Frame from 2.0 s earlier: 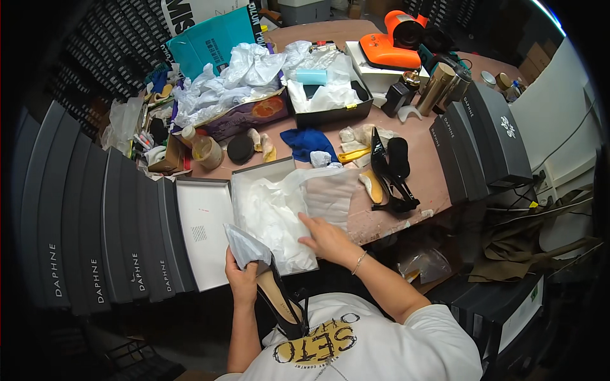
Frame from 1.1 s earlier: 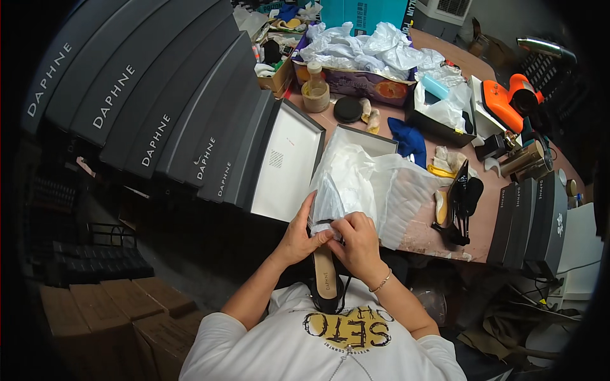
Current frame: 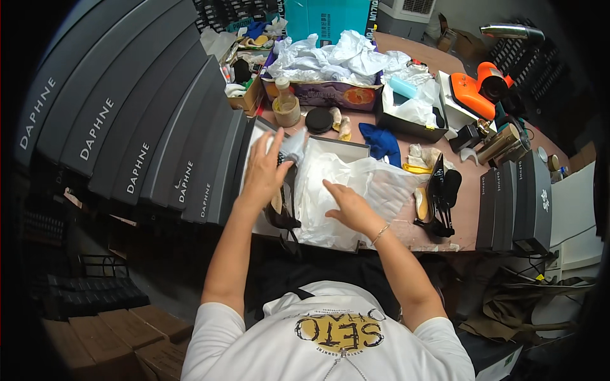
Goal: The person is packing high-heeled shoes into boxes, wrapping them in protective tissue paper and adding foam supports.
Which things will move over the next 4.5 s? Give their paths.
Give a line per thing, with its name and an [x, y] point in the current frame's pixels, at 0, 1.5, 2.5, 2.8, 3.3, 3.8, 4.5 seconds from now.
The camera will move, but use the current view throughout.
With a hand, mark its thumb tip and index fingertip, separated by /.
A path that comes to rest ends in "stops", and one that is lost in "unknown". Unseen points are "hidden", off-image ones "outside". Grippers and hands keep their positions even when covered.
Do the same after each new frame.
black high-heeled shoe: [437, 198] [437, 198] [435, 188] [379, 191] [328, 279] [350, 283] [349, 274]
translucent tissue toe wrap: hidden [346, 223] [425, 196] [375, 232] [383, 270] [377, 288] [353, 237]
white foam toe support: hidden hidden hidden hidden [343, 272] [369, 271] [366, 263]
left hand: [289, 160]/[281, 132] [327, 191]/[333, 188] [366, 208]/[370, 203] [362, 201]/[382, 203] [334, 245]/[357, 258] [351, 246]/[357, 240] [353, 243]/[377, 253]
right hand: [330, 212]/[327, 182] [350, 239]/[350, 235] [436, 209]/[439, 209] [383, 269]/[378, 254] [380, 253]/[377, 243] [378, 272]/[372, 259] [384, 257]/[380, 246]

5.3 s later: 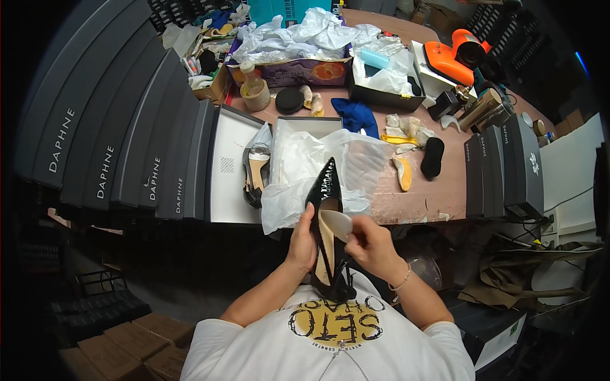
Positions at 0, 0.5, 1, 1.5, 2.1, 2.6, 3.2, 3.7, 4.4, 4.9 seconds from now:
black high-heeled shoe: [327, 231] [329, 235] [327, 233] [310, 269] [311, 270] [306, 269] [304, 269] [303, 274] [309, 272] [301, 226]
translucent tissue toe wrap: [297, 203] [296, 206] [296, 205] [313, 233] [351, 254] [325, 241] [334, 243] [335, 239] [341, 238] [299, 178]
white foam toe support: [337, 225] [336, 227] [333, 211] [318, 258] [323, 261] hidden hidden hidden hidden hidden
left hand: [307, 202]/[329, 205] [310, 208]/[333, 212] [312, 208]/[335, 210] [305, 240]/[324, 243] [321, 250]/[329, 235] [309, 239]/[319, 233] [314, 250]/[318, 230] [305, 245]/[317, 229] [317, 255]/[323, 229] [297, 202]/[292, 179]
right hand: [348, 237]/[347, 224] [350, 241]/[344, 226] [333, 226]/[335, 219] [347, 247]/[337, 222] [360, 234]/[356, 221] [317, 280]/[326, 260] [354, 236]/[355, 234] [331, 266]/[321, 259] [331, 272]/[325, 259] [341, 180]/[342, 176]

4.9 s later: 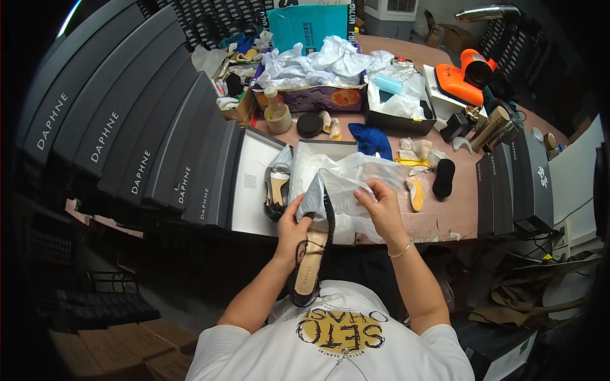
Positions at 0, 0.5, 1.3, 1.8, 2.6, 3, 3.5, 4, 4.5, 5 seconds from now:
black high-heeled shoe: [314, 240] [326, 259] [315, 234] [324, 237] [325, 251] [324, 250] [332, 228] [331, 242] [312, 230] [304, 238]
translucent tissue toe wrap: [314, 197] [322, 216] [307, 194] [322, 193] [319, 210] [315, 207] [329, 179] [314, 251] [281, 225] [279, 254]
left hand: [312, 218]/[308, 197] [307, 233]/[312, 211] [306, 220]/[297, 194] [323, 214]/[311, 193] [322, 231]/[311, 207] [312, 225]/[308, 205] [310, 217]/[300, 191] [335, 216]/[355, 226] [321, 212]/[340, 217] [309, 210]/[328, 215]
right hand: [351, 198]/[352, 194] [323, 255]/[323, 250] [373, 166]/[375, 167] [391, 173]/[390, 162] [329, 239]/[333, 205] [328, 233]/[325, 192] [332, 202]/[343, 161] [325, 237]/[318, 236] [442, 191]/[451, 182] [437, 190]/[440, 175]

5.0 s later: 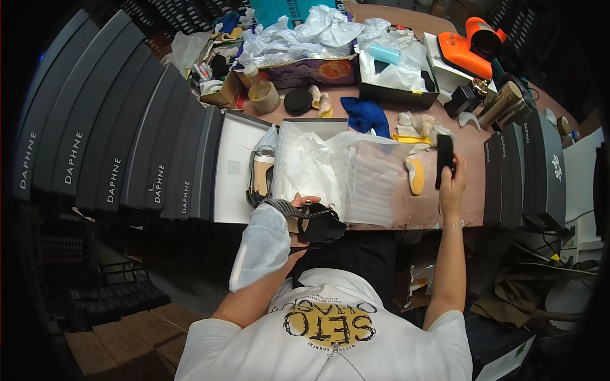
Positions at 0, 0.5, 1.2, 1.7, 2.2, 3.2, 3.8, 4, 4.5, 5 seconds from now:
black high-heeled shoe: [261, 168] [261, 168] [261, 168] [261, 168] [261, 168] [265, 167] [307, 184] [290, 221] [274, 219] [252, 217]
black high-heeled shoe: [289, 227] [275, 227] [286, 233] [281, 221] [338, 255] [318, 166] stops
translucent tissue toe wrap: [268, 140] [268, 140] [268, 140] [268, 140] [268, 140] [269, 140] [336, 146] [282, 201] [260, 211] [232, 210]
translucent tissue toe wrap: [260, 246] [247, 242] [280, 254] [270, 233] [364, 277] [318, 130] stops
black oval sponge brush: [444, 160] [359, 233] [313, 228] [307, 219] [311, 210] [318, 192] [332, 207] [341, 205] [364, 199] [337, 228]
left hand: [297, 195]/[318, 200] [277, 198]/[291, 196] [279, 201]/[296, 208] [281, 201]/[296, 199] [304, 204]/[318, 209] [262, 175]/[252, 169] [267, 219]/[267, 190] [285, 216]/[311, 213] [265, 209]/[281, 203] [247, 203]/[259, 203]
right hand: [442, 175]/[446, 157] [364, 251]/[356, 234] [317, 248]/[306, 232] [316, 244]/[303, 231] [319, 232]/[315, 229] [305, 207]/[305, 181] [310, 194]/[308, 193] [305, 218]/[288, 202] [360, 216]/[360, 194] [344, 253]/[333, 240]

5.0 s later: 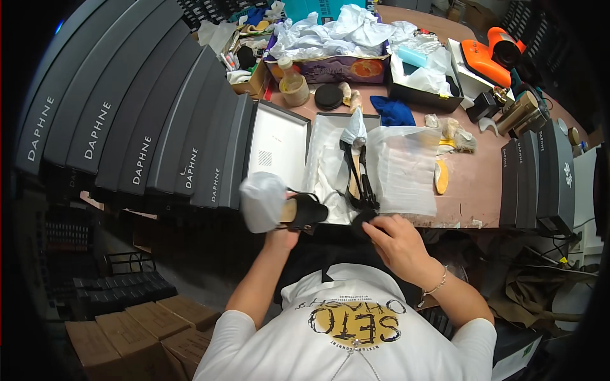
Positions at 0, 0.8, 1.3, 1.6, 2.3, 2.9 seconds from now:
black high-heeled shoe: [285, 209] [306, 236] [305, 160] [347, 180] [465, 206] [460, 207]
black high-heeled shoe: [357, 164] [357, 164] [357, 164] [357, 164] [353, 160] [433, 172]
translucent tissue toe wrap: [262, 201] [299, 261] [281, 111] [355, 139] [486, 164] [479, 172]
translucent tissue toe wrap: [356, 127] [356, 127] [356, 127] [356, 126] [356, 125] [425, 142]
black oval sponge brush: [365, 224] [332, 228] [430, 128] stops
left hand: [278, 195]/[291, 195] [304, 194]/[320, 200] [312, 186]/[336, 186] [330, 213]/[346, 211] [331, 171]/[324, 149] [373, 160]/[364, 134]
right hand: [378, 246]/[369, 232] [346, 247]/[333, 235] [363, 218]/[353, 215] [354, 227]/[359, 198] [466, 246]/[440, 230] [453, 235]/[446, 219]

